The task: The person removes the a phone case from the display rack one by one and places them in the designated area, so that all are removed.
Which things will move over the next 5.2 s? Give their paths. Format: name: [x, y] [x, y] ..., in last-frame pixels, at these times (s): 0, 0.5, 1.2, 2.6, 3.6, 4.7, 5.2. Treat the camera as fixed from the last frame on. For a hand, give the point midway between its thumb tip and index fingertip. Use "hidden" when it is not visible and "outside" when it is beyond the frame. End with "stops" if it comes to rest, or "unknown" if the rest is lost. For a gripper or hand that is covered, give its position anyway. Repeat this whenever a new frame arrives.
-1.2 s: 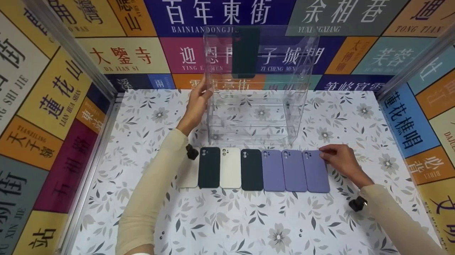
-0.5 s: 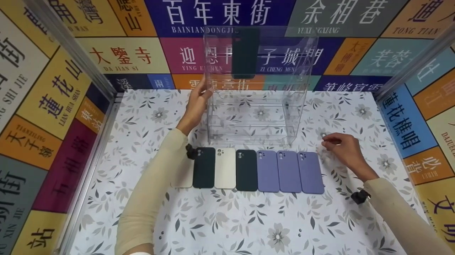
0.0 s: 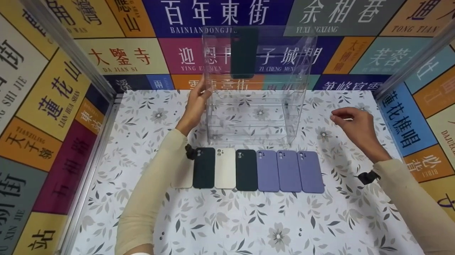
dark green phone case: [244, 53] [244, 53] [244, 53] [244, 53] [243, 53] [276, 52] [292, 68]
right hand: [335, 112] [336, 88] [320, 69] [275, 47] [259, 32] [297, 33] [315, 49]

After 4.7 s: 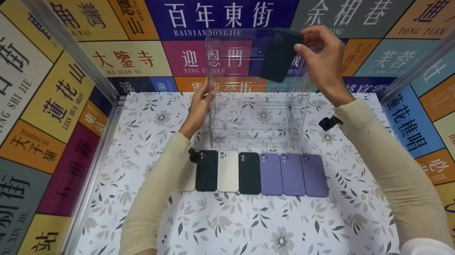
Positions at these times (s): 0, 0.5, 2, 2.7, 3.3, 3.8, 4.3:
dark green phone case: [280, 55] [297, 71] [325, 118] [333, 136] [339, 150] [343, 160] [341, 172]
right hand: [302, 36] [319, 52] [348, 103] [354, 122] [360, 135] [361, 144] [356, 151]

